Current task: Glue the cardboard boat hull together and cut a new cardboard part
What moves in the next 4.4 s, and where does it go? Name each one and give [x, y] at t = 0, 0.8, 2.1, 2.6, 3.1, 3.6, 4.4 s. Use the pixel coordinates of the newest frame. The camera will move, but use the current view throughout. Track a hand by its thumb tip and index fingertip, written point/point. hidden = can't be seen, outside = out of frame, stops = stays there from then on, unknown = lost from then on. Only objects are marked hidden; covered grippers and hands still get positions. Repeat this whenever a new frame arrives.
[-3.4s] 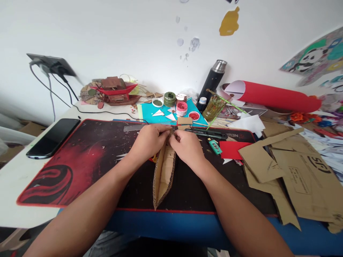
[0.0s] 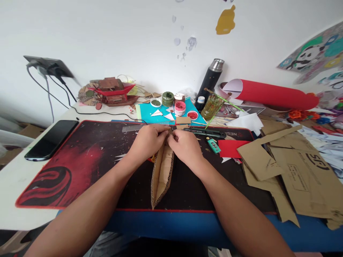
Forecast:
cardboard boat hull: [162, 171] [163, 170] [163, 169] [163, 170] [163, 171] [163, 179] [159, 182]
right hand: [170, 135]/[173, 144] [170, 135]/[172, 144] [171, 134]/[172, 144] [171, 133]/[174, 143] [170, 132]/[178, 142] [165, 134]/[173, 144] [162, 134]/[170, 145]

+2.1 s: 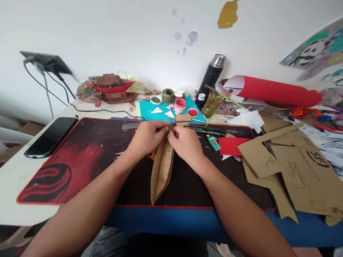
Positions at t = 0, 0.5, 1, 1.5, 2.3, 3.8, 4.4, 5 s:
cardboard boat hull: [162, 166] [163, 167] [163, 168] [163, 176] [159, 179] [148, 117] [141, 119] [157, 155]
left hand: [167, 128]/[175, 126] [169, 126]/[174, 126] [170, 125]/[170, 123] [165, 126]/[168, 123] [166, 123]/[167, 125] [118, 97]/[119, 99] [109, 91]/[108, 93] [143, 107]/[144, 111]
right hand: [171, 132]/[172, 141] [171, 131]/[174, 141] [169, 129]/[178, 139] [165, 131]/[173, 142] [162, 132]/[170, 142] [168, 120]/[167, 122] [169, 120]/[159, 129] [158, 129]/[156, 141]

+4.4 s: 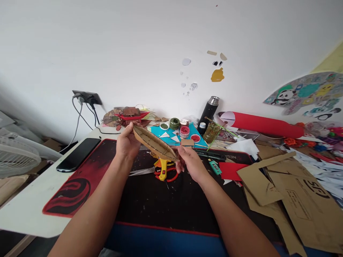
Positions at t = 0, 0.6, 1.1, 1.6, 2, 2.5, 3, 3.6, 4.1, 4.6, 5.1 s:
cardboard boat hull: [155, 143] [167, 173] [161, 179] [158, 178] [160, 178] [169, 158] [166, 160] [165, 160] [165, 162] [162, 161] [164, 165]
left hand: [134, 122]/[134, 123] [160, 135]/[159, 137] [161, 133]/[159, 139] [162, 133]/[164, 132] [156, 126]/[166, 128] [168, 136]/[167, 136] [170, 139]/[169, 143] [174, 141]/[171, 142] [176, 143]/[172, 144] [175, 142]/[173, 145] [178, 150]/[180, 151]
right hand: [178, 145]/[168, 151] [170, 152]/[165, 162] [165, 155]/[167, 168] [162, 158]/[164, 168] [162, 157]/[163, 166] [175, 143]/[176, 153] [173, 147]/[174, 156] [173, 146]/[173, 157] [180, 141]/[180, 154] [182, 140]/[177, 151] [186, 139]/[181, 145]

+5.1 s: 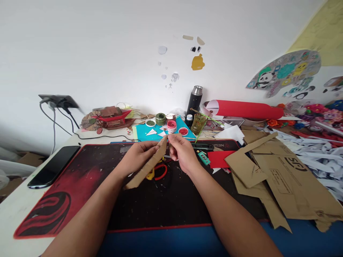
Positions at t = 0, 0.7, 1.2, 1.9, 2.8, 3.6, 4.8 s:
cardboard boat hull: [148, 164] [151, 177] [147, 181] [154, 170] [127, 147] [120, 148] [133, 137]
yellow hot glue gun: [151, 173] hidden hidden hidden [148, 162] [149, 160] [164, 135]
left hand: [162, 147]/[165, 147] [157, 152]/[169, 151] [159, 152]/[166, 148] [159, 147]/[160, 144] [132, 126]/[135, 130] [123, 125]/[130, 127] [132, 132]/[140, 127]
right hand: [167, 134]/[166, 141] [171, 133]/[168, 140] [172, 131]/[167, 138] [169, 133]/[167, 138] [144, 162]/[157, 166] [151, 163]/[157, 167] [166, 137]/[163, 143]

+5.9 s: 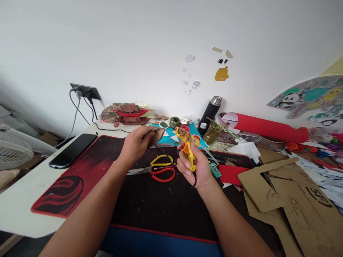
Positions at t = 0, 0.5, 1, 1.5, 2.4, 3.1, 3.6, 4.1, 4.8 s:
cardboard boat hull: [153, 136] [153, 137] [154, 143] [153, 147] [154, 148] [154, 147] [152, 140] [146, 136] [158, 147]
yellow hot glue gun: [188, 144] [193, 142] [190, 145] [188, 148] [188, 148] [188, 148] [189, 147] [163, 163] [156, 177]
left hand: [153, 132]/[158, 130] [157, 133]/[159, 133] [158, 140]/[160, 137] [159, 143]/[159, 138] [160, 145]/[160, 139] [158, 144]/[159, 137] [156, 135]/[155, 130] [152, 127]/[152, 124] [163, 140]/[166, 137]
right hand: [191, 140]/[179, 149] [191, 139]/[182, 150] [184, 146]/[176, 158] [180, 150]/[174, 163] [179, 151]/[174, 165] [180, 149]/[175, 164] [179, 147]/[173, 157] [162, 166]/[165, 163] [165, 157]/[164, 155]

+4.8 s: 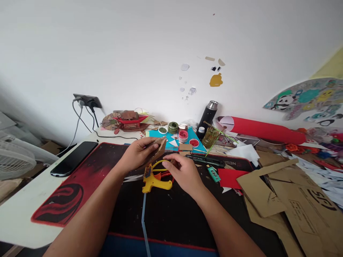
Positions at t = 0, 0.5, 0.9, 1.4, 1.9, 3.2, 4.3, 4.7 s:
cardboard boat hull: [156, 153] [157, 164] [155, 170] [156, 173] [158, 171] [148, 160] [177, 145] [181, 144]
left hand: [160, 146]/[163, 142] [166, 156]/[172, 154] [168, 161]/[176, 156] [171, 165]/[178, 162] [178, 165]/[180, 157] [149, 135]/[152, 137] [181, 130]/[174, 126] [190, 139]/[186, 130]
right hand: [162, 162]/[162, 160] [177, 149]/[175, 149] [177, 149]/[176, 152] [177, 150]/[177, 154] [173, 152]/[174, 156] [183, 147]/[182, 164] [186, 147]/[185, 151] [173, 155]/[181, 138]

